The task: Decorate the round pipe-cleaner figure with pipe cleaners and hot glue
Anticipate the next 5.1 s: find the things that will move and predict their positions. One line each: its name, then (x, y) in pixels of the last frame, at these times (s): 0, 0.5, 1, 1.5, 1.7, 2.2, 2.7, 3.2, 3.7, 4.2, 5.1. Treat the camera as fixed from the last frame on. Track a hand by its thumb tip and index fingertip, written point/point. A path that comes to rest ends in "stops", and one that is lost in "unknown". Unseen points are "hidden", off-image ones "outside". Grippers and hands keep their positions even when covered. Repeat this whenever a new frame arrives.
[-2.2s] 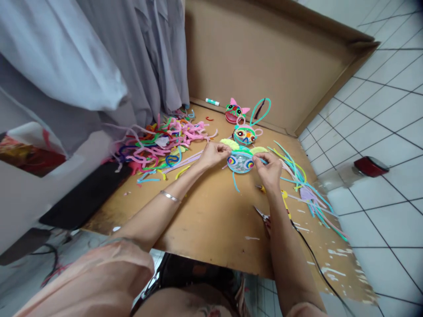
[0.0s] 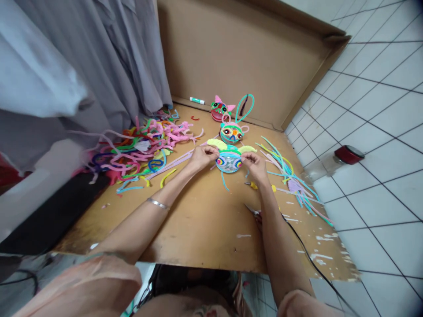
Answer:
red-handled scissors: (257, 216) (257, 216) (257, 216) (257, 216) (257, 216) (257, 216) (257, 216) (257, 216) (257, 216) (250, 207) (246, 212)
light blue pipe cleaner: (230, 153) (231, 154) (232, 154) (232, 154) (232, 155) (232, 155) (231, 155) (235, 164) (236, 176) (236, 187) (239, 180)
left hand: (221, 156)/(218, 156) (220, 156)/(219, 157) (221, 156)/(219, 158) (222, 157)/(220, 160) (222, 157)/(219, 160) (221, 157)/(219, 160) (220, 157)/(219, 160) (226, 164)/(227, 161) (233, 194)/(234, 192) (227, 191)/(228, 195) (229, 190)/(230, 191)
right hand: (241, 158)/(241, 158) (242, 159)/(240, 159) (242, 159)/(240, 159) (243, 158)/(241, 158) (243, 159)/(240, 159) (243, 159)/(240, 159) (243, 159)/(240, 160) (244, 168)/(241, 168) (239, 195)/(236, 195) (255, 213)/(252, 206) (239, 219)/(243, 204)

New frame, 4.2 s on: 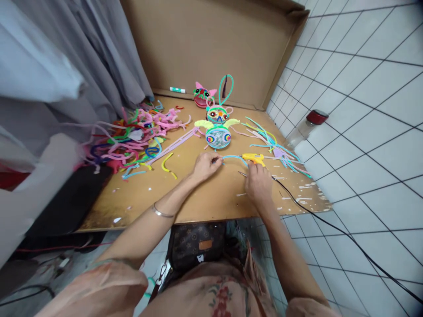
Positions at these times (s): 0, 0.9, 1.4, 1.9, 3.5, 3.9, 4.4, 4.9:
red-handled scissors: (245, 176) (241, 178) (237, 178) (242, 182) (243, 186) stops
light blue pipe cleaner: (229, 157) (231, 149) (231, 164) (232, 171) (231, 171) (224, 159) (214, 146) (223, 150)
left hand: (222, 161)/(224, 165) (224, 158)/(225, 160) (228, 168)/(229, 171) (230, 173)/(231, 176) (230, 171)/(230, 174) (225, 158)/(225, 161) (219, 146)/(217, 154) (221, 151)/(219, 159)
right hand: (248, 175)/(246, 171) (236, 181)/(237, 170) (228, 177)/(229, 171) (238, 184)/(238, 180) unknown

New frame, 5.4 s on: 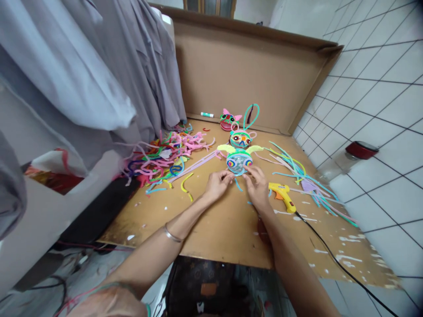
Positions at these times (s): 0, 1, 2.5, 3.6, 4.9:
yellow hot glue gun: (282, 192) (282, 192) (282, 192) (285, 183) (273, 180)
light blue pipe cleaner: (239, 174) (240, 178) (238, 185) (238, 179) (240, 180)
left hand: (233, 175)/(231, 183) (237, 179)/(238, 180) (244, 183)/(239, 186) (241, 179)/(236, 182) (244, 179)/(241, 184)
right hand: (245, 174)/(242, 169) (243, 178)/(243, 181) (243, 177)/(243, 182) (281, 187)/(291, 188) (268, 185)/(280, 182)

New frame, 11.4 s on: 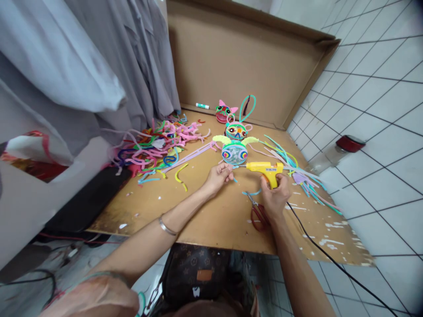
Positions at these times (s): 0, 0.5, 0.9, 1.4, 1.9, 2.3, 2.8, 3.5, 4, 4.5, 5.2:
yellow hot glue gun: (267, 169) (264, 169) (271, 172) (267, 178) (271, 183) (271, 183) (271, 183) (267, 180) (271, 171) (266, 170) (265, 170)
light blue pipe cleaner: (235, 167) (236, 167) (234, 168) (233, 173) (239, 176) (243, 180) (238, 184) (239, 179) (236, 176) stops
left hand: (237, 165)/(233, 172) (237, 166)/(233, 172) (235, 168)/(231, 172) (237, 165)/(229, 171) (237, 169)/(234, 174) (242, 181)/(245, 180) (240, 185)/(240, 187) (240, 182)/(238, 182) (240, 178)/(237, 176) stops
right hand: (263, 177)/(272, 176) (263, 177)/(272, 175) (267, 177)/(277, 177) (266, 180)/(274, 181) (244, 180)/(242, 183) (244, 183)/(242, 188) (242, 183)/(241, 186) (262, 182)/(273, 185) (266, 177)/(272, 179) (262, 178)/(269, 183) (262, 178)/(269, 183)

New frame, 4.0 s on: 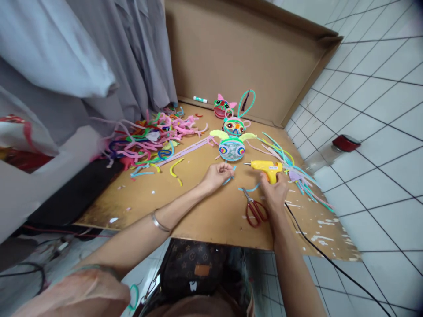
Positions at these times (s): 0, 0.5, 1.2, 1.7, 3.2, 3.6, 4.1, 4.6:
yellow hot glue gun: (268, 168) (262, 167) (262, 167) (263, 167) (273, 173) (262, 174) (272, 178) (272, 178)
light blue pipe cleaner: (232, 173) (230, 172) (230, 173) (230, 173) (230, 172) (230, 169) (229, 163) (227, 163)
left hand: (236, 174)/(234, 172) (236, 171)/(234, 170) (236, 172)/(234, 169) (237, 172)/(234, 170) (236, 167)/(232, 166) (235, 164)/(232, 162) (232, 161)/(231, 161) (229, 157)/(228, 160)
right hand: (263, 174)/(268, 177) (258, 175)/(265, 181) (258, 175)/(265, 180) (258, 174)/(266, 181) (268, 176)/(275, 180) (265, 174)/(262, 171) (231, 164)/(231, 166) (233, 156)/(231, 159)

